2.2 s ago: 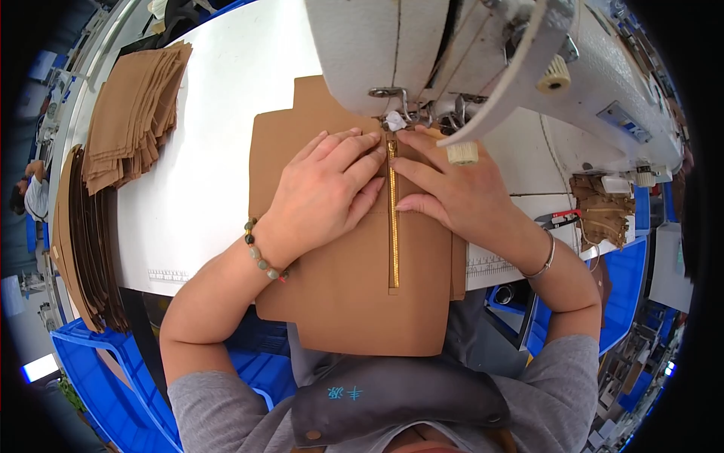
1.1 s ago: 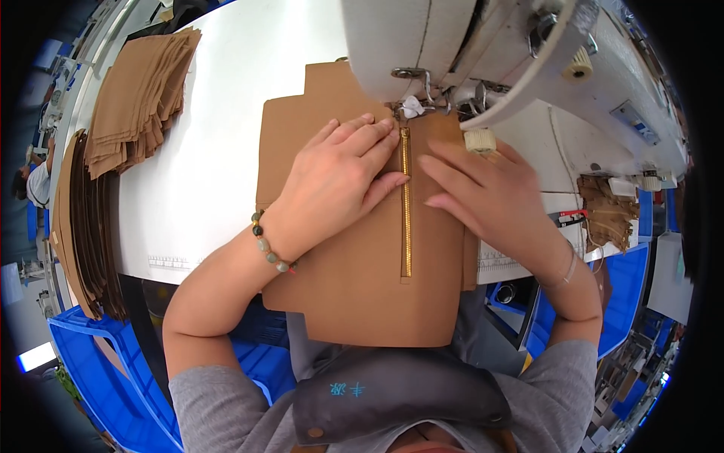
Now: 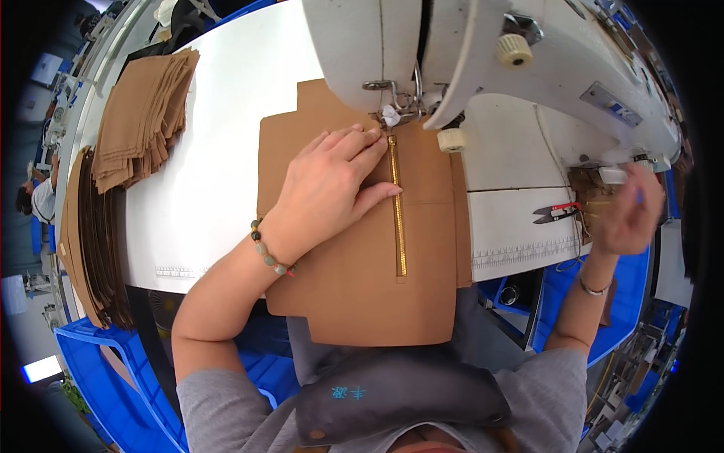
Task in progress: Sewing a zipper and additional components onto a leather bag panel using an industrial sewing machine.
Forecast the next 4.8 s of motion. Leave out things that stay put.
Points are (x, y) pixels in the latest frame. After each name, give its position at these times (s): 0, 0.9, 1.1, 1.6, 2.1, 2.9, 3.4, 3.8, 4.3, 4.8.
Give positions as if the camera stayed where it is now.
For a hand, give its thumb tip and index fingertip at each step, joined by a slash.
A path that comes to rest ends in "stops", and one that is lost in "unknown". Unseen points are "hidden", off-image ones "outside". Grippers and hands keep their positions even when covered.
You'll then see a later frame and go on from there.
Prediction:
brown leather bag panel with gold zipper: (364, 206) (365, 208) (365, 210) (365, 211) (363, 194) (361, 186) stops
left hand: (391, 187)/(381, 139) (387, 192)/(378, 141) (383, 206)/(374, 154) (386, 222)/(383, 161) (386, 200)/(384, 145) (385, 193)/(378, 138) (370, 285)/(385, 238) (357, 239)/(356, 247) (371, 295)/(394, 256) (378, 294)/(398, 255)
right hand: (623, 174)/(631, 166) (413, 169)/(424, 142) (403, 213)/(397, 161) (406, 219)/(403, 168) (404, 203)/(401, 151) (405, 173)/(398, 133) (475, 236)/(481, 231) (417, 269)/(410, 257) (424, 291)/(409, 274) (423, 290)/(409, 275)

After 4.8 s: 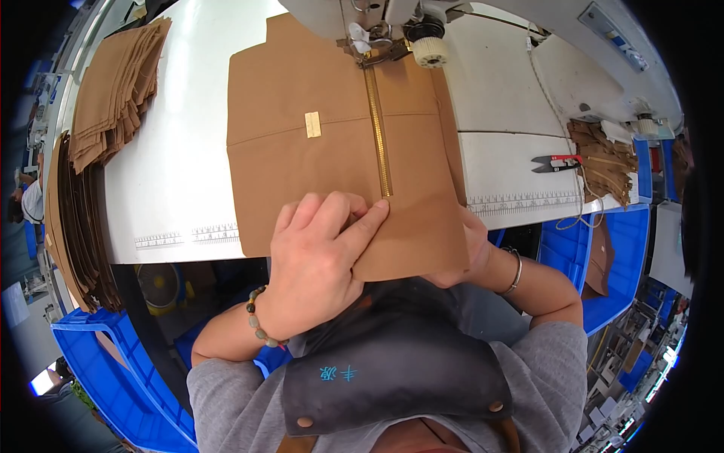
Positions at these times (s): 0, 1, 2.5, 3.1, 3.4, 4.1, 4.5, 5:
brown leather bag panel with gold zipper: (343, 128) (343, 126) (336, 80) (333, 70) (334, 69) (314, 55) (306, 47) (300, 46)
left hand: (362, 248)/(382, 204) (366, 243)/(377, 206) (371, 154)/(358, 78) (370, 175)/(365, 128) (374, 186)/(367, 131) (370, 134)/(358, 86) (371, 133)/(362, 83) (373, 134)/(363, 80)
right hand: (413, 245)/(396, 228) (411, 226)/(404, 207) (395, 166)/(389, 108) (398, 167)/(399, 137) (397, 166)/(401, 141) (388, 128)/(387, 92) (389, 120)/(391, 95) (388, 120)/(387, 92)

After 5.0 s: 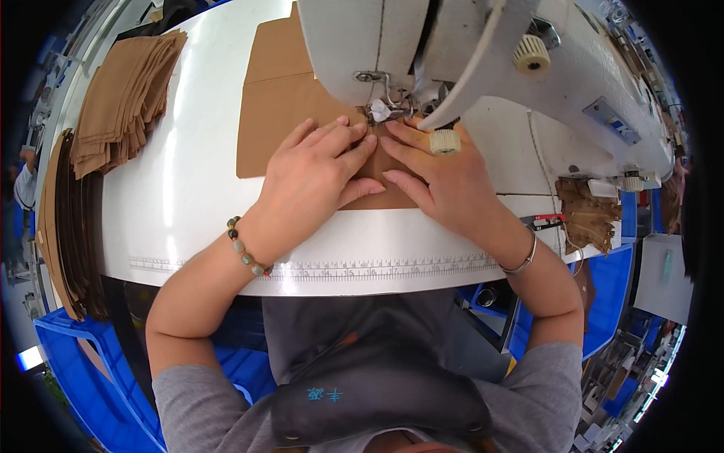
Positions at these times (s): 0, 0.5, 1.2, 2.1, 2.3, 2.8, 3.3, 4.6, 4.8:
brown leather bag panel with gold zipper: (315, 93) (315, 90) (319, 81) (335, 72) (335, 71) (335, 70) (335, 70) (454, 139) (453, 136)
left hand: (374, 188)/(370, 135) (375, 181)/(369, 130) (376, 179)/(372, 130) (382, 178)/(375, 131) (379, 180)/(374, 132) (380, 177)/(374, 132) (382, 176)/(373, 131) (327, 175)/(356, 155) (389, 179)/(415, 151)
right hand: (389, 176)/(391, 148) (390, 174)/(390, 144) (393, 171)/(389, 135) (675, 157)/(669, 148) (659, 183)/(652, 174) (665, 180)/(658, 170) (656, 177)/(657, 167) (658, 176)/(659, 169) (668, 163)/(663, 160)

